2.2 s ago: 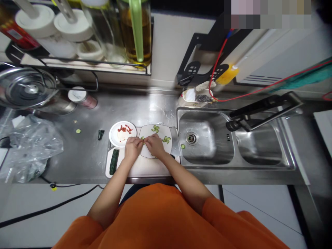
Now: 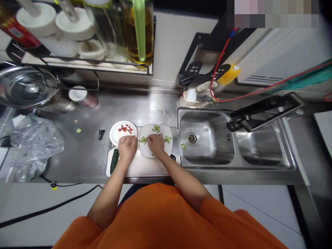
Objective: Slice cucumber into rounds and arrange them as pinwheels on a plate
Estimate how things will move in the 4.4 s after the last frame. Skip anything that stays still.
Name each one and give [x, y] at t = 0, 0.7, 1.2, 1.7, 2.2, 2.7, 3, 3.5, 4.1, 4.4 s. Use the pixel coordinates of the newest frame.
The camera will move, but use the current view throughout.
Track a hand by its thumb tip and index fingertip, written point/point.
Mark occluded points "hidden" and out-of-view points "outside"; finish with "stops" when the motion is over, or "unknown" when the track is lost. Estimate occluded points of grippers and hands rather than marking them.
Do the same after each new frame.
left hand: [134, 138]/[135, 136] [130, 133]/[131, 134] [141, 140]/[142, 141] [143, 140]/[144, 140] [143, 140]/[144, 140] [143, 140]/[144, 139] [143, 140]/[144, 140] [142, 141]/[144, 139] stops
right hand: [148, 138]/[147, 140] [149, 139]/[148, 141] [149, 139]/[148, 140] [153, 139]/[153, 141] [147, 140]/[147, 142] [147, 139]/[147, 142] [147, 140]/[146, 142] [147, 139]/[146, 142] [155, 139]/[154, 141] [153, 140]/[153, 141]

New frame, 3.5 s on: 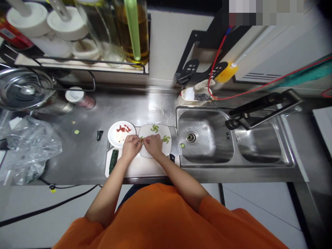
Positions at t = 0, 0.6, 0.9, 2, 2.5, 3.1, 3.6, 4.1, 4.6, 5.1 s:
small red garnish piece: hidden [150, 140] [150, 140] [156, 128] stops
left hand: [140, 141]/[143, 139] [139, 141]/[141, 139] [139, 142]/[142, 140] [145, 135]/[147, 132] [153, 129]/[154, 127] stops
right hand: [145, 139]/[145, 142] [154, 139]/[153, 141] [152, 139]/[152, 141] [157, 127]/[156, 128] stops

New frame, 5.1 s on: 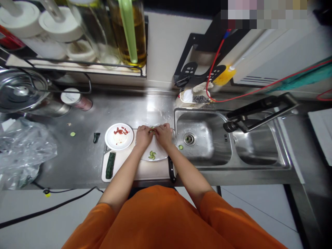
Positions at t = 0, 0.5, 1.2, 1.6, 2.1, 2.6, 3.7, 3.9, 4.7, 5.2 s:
small red garnish piece: hidden hidden hidden [124, 138] [158, 152] [163, 149] [165, 142] stops
left hand: [151, 131]/[153, 130] [151, 131]/[151, 129] [122, 134]/[120, 133] [122, 138]/[121, 137] [156, 152]/[157, 153] [160, 148]/[161, 149] [163, 141]/[165, 141] [163, 141]/[165, 141] [159, 140]/[160, 139] [122, 138]/[122, 136]
right hand: [155, 130]/[154, 130] [157, 131]/[156, 130] [153, 153]/[151, 153] [153, 154]/[153, 154] [160, 154]/[159, 154] [164, 149]/[163, 149] [166, 143]/[166, 144] [166, 143]/[166, 144] [167, 144]/[167, 144] [164, 149]/[163, 149]

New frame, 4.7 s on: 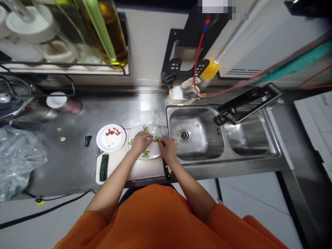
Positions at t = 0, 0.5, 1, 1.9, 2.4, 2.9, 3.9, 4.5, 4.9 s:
small red garnish piece: hidden hidden [112, 134] [145, 151] [146, 153] stops
left hand: [151, 138]/[153, 137] [114, 139]/[114, 137] [116, 134]/[116, 134] [145, 153]/[145, 154] [144, 153]/[145, 153] [145, 154]/[145, 155] [144, 154]/[145, 154] [129, 156]/[126, 151] [135, 154]/[132, 149]
right hand: [160, 141]/[160, 142] [157, 146]/[156, 147] [153, 149]/[152, 150] [148, 150]/[145, 150] [148, 152]/[147, 153] [149, 151]/[147, 153] [149, 152]/[147, 152] [166, 150]/[163, 146] [165, 150]/[160, 147]

